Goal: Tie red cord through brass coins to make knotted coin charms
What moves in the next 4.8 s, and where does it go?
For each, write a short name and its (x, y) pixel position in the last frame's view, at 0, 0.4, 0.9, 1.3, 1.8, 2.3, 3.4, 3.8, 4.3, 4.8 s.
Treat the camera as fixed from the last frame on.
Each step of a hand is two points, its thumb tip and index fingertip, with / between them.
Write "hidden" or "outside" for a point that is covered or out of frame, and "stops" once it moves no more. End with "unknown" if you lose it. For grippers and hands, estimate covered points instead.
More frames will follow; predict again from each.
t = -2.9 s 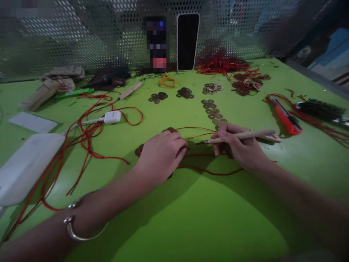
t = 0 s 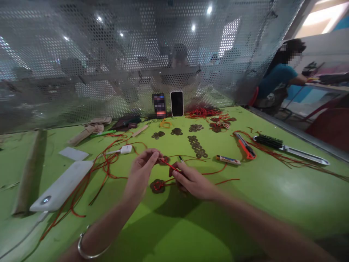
wooden-handled craft tool: (182, 162) (182, 162) (182, 162) (184, 166) (185, 171) (195, 166) (209, 173) (214, 190) (224, 205) (226, 208)
coin charm with red cord: (173, 172) (174, 176) (177, 184) (180, 180) hidden hidden (154, 196) (157, 200) stops
left hand: (159, 153)/(160, 154) (165, 166)/(164, 164) (153, 158)/(152, 159) (153, 158)/(152, 160) (149, 164)/(149, 165) (167, 187)/(172, 179) (171, 215)/(181, 209) (176, 226)/(182, 224) (181, 230)/(187, 218) (184, 235)/(188, 215)
right hand: (172, 171)/(174, 178) (174, 174)/(177, 182) (174, 178)/(173, 185) (176, 176)/(172, 180) (187, 177)/(184, 167) (193, 162)/(189, 158) (198, 183)/(196, 181) (200, 205)/(200, 204) (206, 218)/(205, 213) (206, 217)/(206, 212)

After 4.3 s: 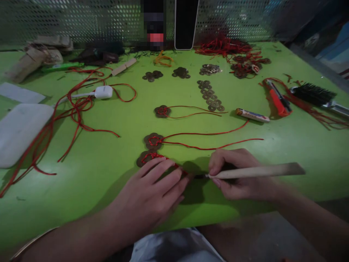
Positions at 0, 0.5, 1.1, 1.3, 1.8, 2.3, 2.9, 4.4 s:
wooden-handled craft tool: (252, 172) (255, 175) (258, 180) (259, 179) (260, 190) (259, 185) (260, 189) hidden
left hand: (183, 193)/(190, 179) (186, 197)/(191, 177) (184, 194)/(191, 179) (184, 195)/(191, 178) (186, 199)/(189, 180) (186, 199)/(189, 181) (187, 199)/(190, 180) (186, 195)/(187, 182)
right hand: (213, 180)/(215, 176) (213, 179)/(217, 176) (215, 179)/(218, 177) (215, 179)/(219, 177) (214, 181)/(218, 181) (215, 181)/(218, 179) (216, 182)/(219, 183) unknown

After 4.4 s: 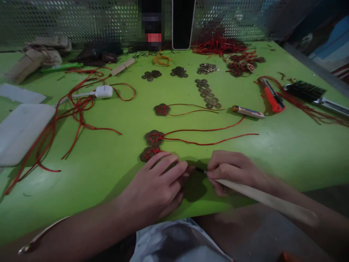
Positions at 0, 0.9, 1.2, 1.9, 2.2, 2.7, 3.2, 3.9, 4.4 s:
wooden-handled craft tool: hidden (248, 174) (229, 149) (239, 159) (238, 171) (240, 148) (216, 152) (211, 162) (211, 162)
coin charm with red cord: (151, 154) (150, 154) (150, 154) (150, 155) (150, 155) (149, 155) (144, 158) (209, 149) (204, 140)
left hand: (185, 187)/(187, 176) (186, 187)/(190, 174) (183, 184)/(186, 179) (182, 183)/(193, 173) (181, 184)/(190, 175) (184, 181)/(189, 175) (197, 158)/(200, 158) (171, 85)/(164, 85) (168, 84)/(162, 83)

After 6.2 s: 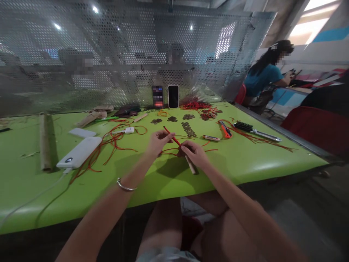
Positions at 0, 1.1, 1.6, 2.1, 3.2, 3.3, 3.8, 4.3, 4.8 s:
left hand: (176, 134)/(172, 137) (179, 140)/(176, 142) (174, 133)/(175, 133) (172, 132)/(173, 129) (169, 130)/(168, 131) (169, 131)/(168, 131) (174, 135)/(173, 133) (180, 141)/(174, 143) (185, 146)/(182, 145)
right hand: (180, 147)/(179, 149) (180, 149)/(178, 147) (180, 147)/(180, 148) (180, 147)/(181, 149) (179, 149)/(180, 152) (179, 150)/(179, 152) (180, 147)/(180, 149) (178, 152)/(177, 153) (183, 142)/(182, 141)

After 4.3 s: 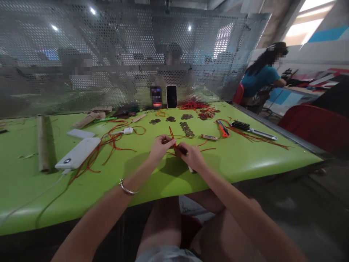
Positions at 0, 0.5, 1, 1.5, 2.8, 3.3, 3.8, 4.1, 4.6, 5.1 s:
coin charm with red cord: (179, 151) (176, 149) (173, 152) (173, 152) (175, 153) (174, 151) (173, 151) (170, 149) (172, 153) (158, 162)
left hand: (178, 141)/(172, 142) (183, 146)/(180, 144) (183, 144)/(180, 145) (185, 145)/(181, 146) (183, 146)/(184, 144) (182, 144)/(182, 142) (182, 143)/(180, 142) (180, 142)/(179, 142) (182, 144)/(181, 146) (164, 163)/(167, 162)
right hand: (176, 151)/(175, 152) (181, 141)/(180, 141) (184, 139)/(182, 139) (191, 134)/(187, 134) (189, 137)/(187, 136) (184, 140)/(183, 140) (185, 139)/(183, 139) (193, 134)/(189, 133) (192, 136)/(191, 138) (178, 156)/(179, 157)

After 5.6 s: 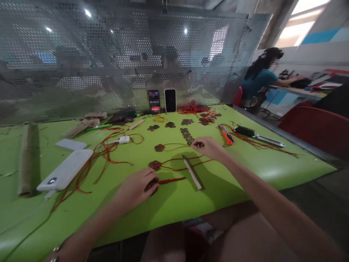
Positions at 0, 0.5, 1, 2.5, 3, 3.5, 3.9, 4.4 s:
coin charm with red cord: (152, 185) (157, 173) (198, 123) (155, 163) (151, 163) (149, 163) (155, 163) (155, 175)
knotted coin charm bundle with red cord: (204, 121) (202, 119) (205, 111) (147, 158) (144, 162) (143, 161) (151, 160) (154, 173)
left hand: (157, 183)/(158, 182) (167, 167)/(163, 169) (202, 115)/(200, 115) (161, 157)/(163, 158) (160, 160)/(163, 155) (161, 158)/(162, 158) (168, 160)/(169, 160) (168, 174)/(170, 176)
right hand: (193, 146)/(192, 147) (201, 120)/(203, 118) (208, 103)/(206, 106) (168, 158)/(163, 151) (165, 157)/(163, 155) (164, 160)/(161, 156) (163, 157)/(162, 156) (182, 159)/(181, 160)

